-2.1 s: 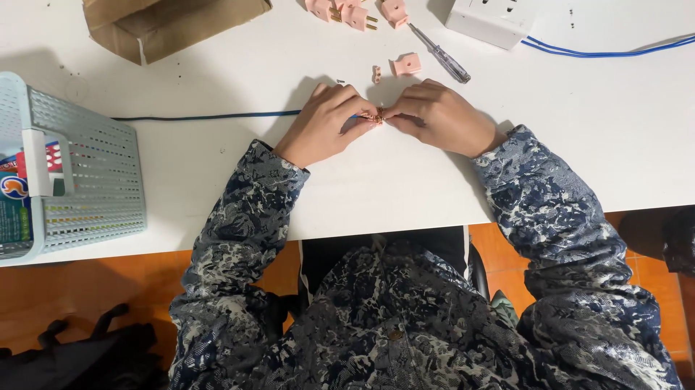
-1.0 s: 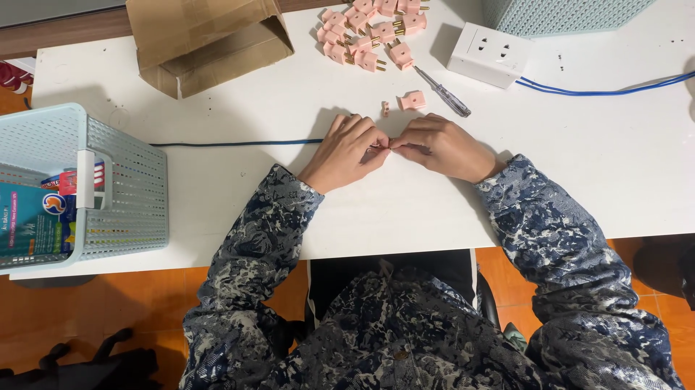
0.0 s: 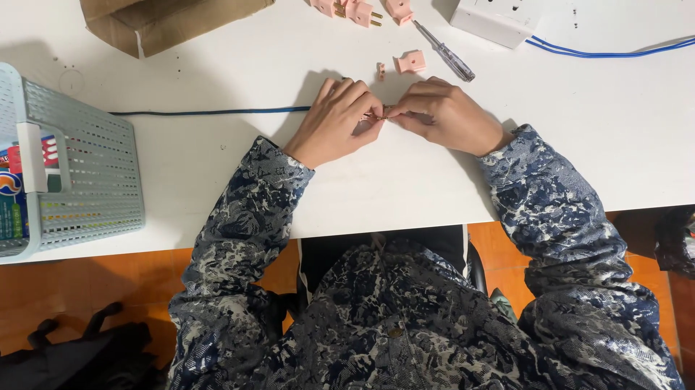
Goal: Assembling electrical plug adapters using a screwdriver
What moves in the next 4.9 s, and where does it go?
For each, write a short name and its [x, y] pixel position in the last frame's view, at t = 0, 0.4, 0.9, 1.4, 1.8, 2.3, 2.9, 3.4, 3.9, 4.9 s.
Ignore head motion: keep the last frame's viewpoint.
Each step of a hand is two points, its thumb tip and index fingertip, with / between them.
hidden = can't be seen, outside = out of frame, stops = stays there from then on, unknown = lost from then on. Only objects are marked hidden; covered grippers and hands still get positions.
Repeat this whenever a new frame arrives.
clear-handled screwdriver: [446, 53] [446, 53] [446, 53] [446, 53] [446, 55] outside [400, 39] [392, 50] [384, 60] [391, 97]
left hand: [382, 122]/[374, 116] [373, 124]/[373, 111] [372, 126]/[375, 110] [372, 128]/[375, 115] [372, 126]/[373, 116] [372, 122]/[376, 115] [374, 122]/[379, 95] [374, 122]/[379, 105] [374, 120]/[375, 108] [373, 126]/[370, 113]
right hand: [394, 120]/[393, 118] [393, 118]/[389, 116] [391, 122]/[392, 121] [420, 89]/[418, 78] [446, 70]/[459, 55] [448, 4]/outside [417, 50]/outside [401, 74]/[400, 28] [393, 81]/[386, 43] [393, 90]/[375, 64]

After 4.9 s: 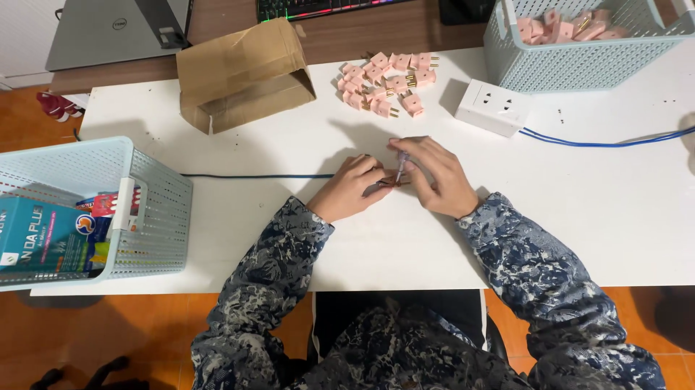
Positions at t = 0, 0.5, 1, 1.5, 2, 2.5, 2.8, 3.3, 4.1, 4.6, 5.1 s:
clear-handled screwdriver: [401, 166] [400, 169] [398, 168] [397, 163] [395, 158] [437, 126] [442, 125] [442, 116] [409, 144] [406, 145] [404, 153]
small pink cord clamp: [397, 149] [397, 149] [397, 149] [397, 149] [397, 149] [397, 149] [398, 147] [394, 170] [387, 177] [386, 178] hidden
left hand: [390, 191]/[387, 180] [388, 191]/[389, 178] [388, 190]/[390, 176] [390, 192]/[389, 180] [388, 188]/[394, 158] [371, 160]/[374, 138] [398, 157]/[399, 142] [397, 178]/[398, 165] [399, 187]/[387, 181] stops
right hand: [405, 163]/[392, 143] [399, 165]/[391, 147] [393, 170]/[390, 147] [398, 165]/[393, 144] [399, 161]/[394, 140] [431, 128]/[430, 99] [433, 129]/[429, 103] [428, 125]/[434, 100] [409, 154]/[407, 130] [412, 153]/[405, 130] [396, 167]/[397, 144]

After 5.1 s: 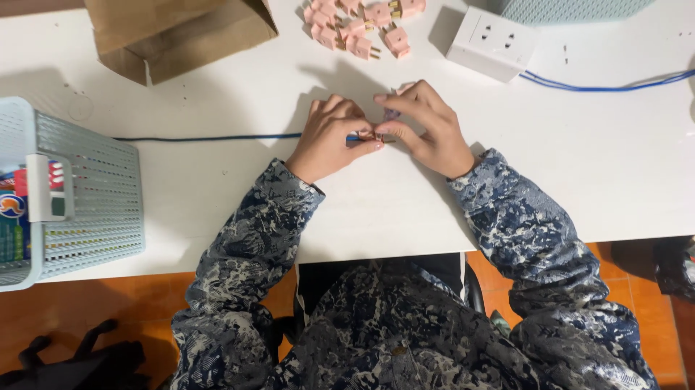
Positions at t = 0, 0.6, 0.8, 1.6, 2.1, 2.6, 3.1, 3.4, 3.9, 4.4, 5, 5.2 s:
clear-handled screwdriver: [390, 118] [388, 112] [389, 113] [385, 116] [384, 118] [386, 117] [383, 116] [386, 116] [389, 116] [389, 117] [388, 114] [410, 88]
left hand: [377, 149]/[369, 137] [382, 143]/[373, 132] [379, 144]/[376, 129] [379, 144]/[375, 130] [378, 145]/[376, 130] [379, 144]/[375, 130] [379, 146]/[375, 130] [377, 145]/[374, 131] [379, 145]/[376, 129] [380, 144]/[376, 129] [378, 145]/[374, 131] [381, 142]/[379, 125]
right hand: [378, 125]/[379, 96] [385, 113]/[384, 81] [393, 106]/[381, 77] [383, 119]/[379, 92] [390, 112]/[375, 86] [385, 117]/[380, 89] [381, 118]/[374, 90] [381, 119]/[379, 88] [389, 112]/[377, 82] [382, 121]/[378, 90] [383, 120]/[381, 84] [414, 89]/[412, 60]

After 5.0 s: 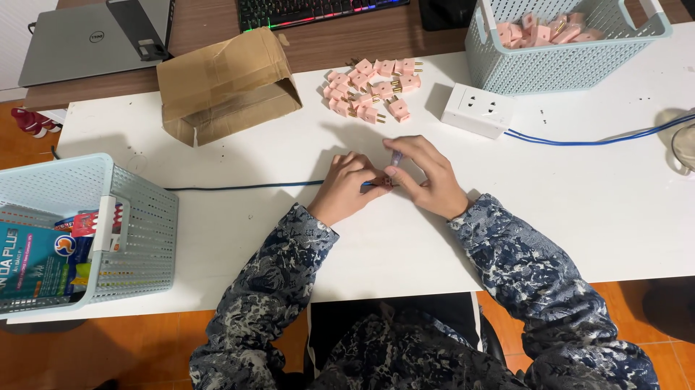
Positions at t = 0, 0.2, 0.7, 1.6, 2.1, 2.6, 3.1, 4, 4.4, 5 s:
pink plug base with brass pins: [384, 182] [386, 178] [384, 182] [379, 169] [381, 160] [347, 132] [351, 140] [365, 163] [372, 159] [372, 159]
pink plug cover: hidden hidden [407, 152] [382, 166] [381, 156] [346, 131] [351, 139] [365, 161] [372, 157] [372, 157]
clear-handled screwdriver: [394, 163] [411, 142] [426, 148] [405, 167] [407, 158] [395, 161] [381, 174] [393, 167] [396, 162] [395, 161]
blue cable: [253, 186] [253, 183] [255, 184] [248, 183] [247, 179] [236, 171] [235, 174] [243, 179] stops
left hand: [388, 193]/[383, 180] [390, 189]/[387, 175] [374, 193]/[369, 179] [374, 188]/[370, 154] [374, 169]/[372, 146] [339, 138]/[338, 125] [346, 145]/[345, 132] [366, 166]/[367, 154] stops
right hand: [390, 168]/[387, 139] [414, 143]/[412, 121] [412, 161]/[414, 144] [388, 177]/[387, 157] [385, 166]/[387, 153] [389, 160]/[374, 153] [367, 176]/[365, 169] [378, 167]/[378, 157] [377, 168]/[385, 145] [375, 164]/[378, 151]

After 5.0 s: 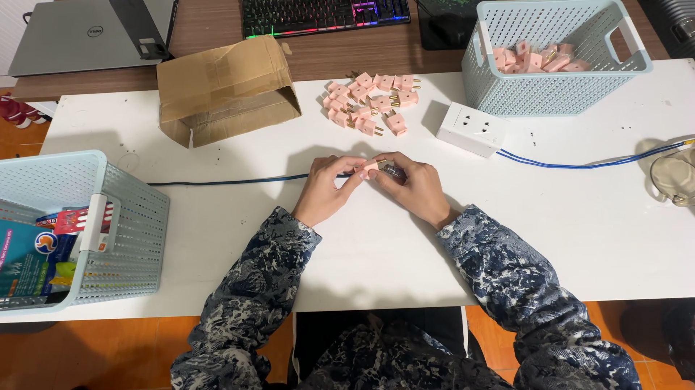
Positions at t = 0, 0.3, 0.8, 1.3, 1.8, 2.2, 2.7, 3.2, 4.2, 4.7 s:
pink plug base with brass pins: [370, 168] [371, 169] [371, 169] [371, 170] [372, 170] [369, 173] [368, 173] [333, 142] [347, 149] [362, 165]
pink plug cover: [370, 166] [371, 167] [371, 166] [371, 168] [372, 168] [369, 171] [368, 171] [333, 143] [347, 150] [362, 166]
clear-handled screwdriver: [393, 171] [394, 171] [395, 172] [395, 172] [396, 172] [396, 172] [396, 172] [393, 164] [370, 168] [382, 167]
blue cable: [244, 181] [244, 182] [244, 182] [244, 182] [244, 183] [243, 182] [244, 182] [228, 193] [226, 183] [234, 181]
left hand: [363, 173]/[366, 162] [366, 174]/[368, 163] [365, 173]/[368, 161] [366, 174]/[371, 160] [366, 174]/[372, 159] [372, 185]/[374, 160] [370, 183]/[376, 160] [327, 147]/[334, 135] [338, 151]/[342, 146] [357, 161]/[366, 156]
right hand: [373, 173]/[376, 160] [374, 173]/[378, 162] [376, 172]/[378, 162] [374, 173]/[378, 164] [377, 170]/[379, 171] [378, 170]/[381, 172] [376, 173]/[381, 171] [381, 162]/[379, 151] [357, 168]/[360, 165] [366, 163]/[362, 161]

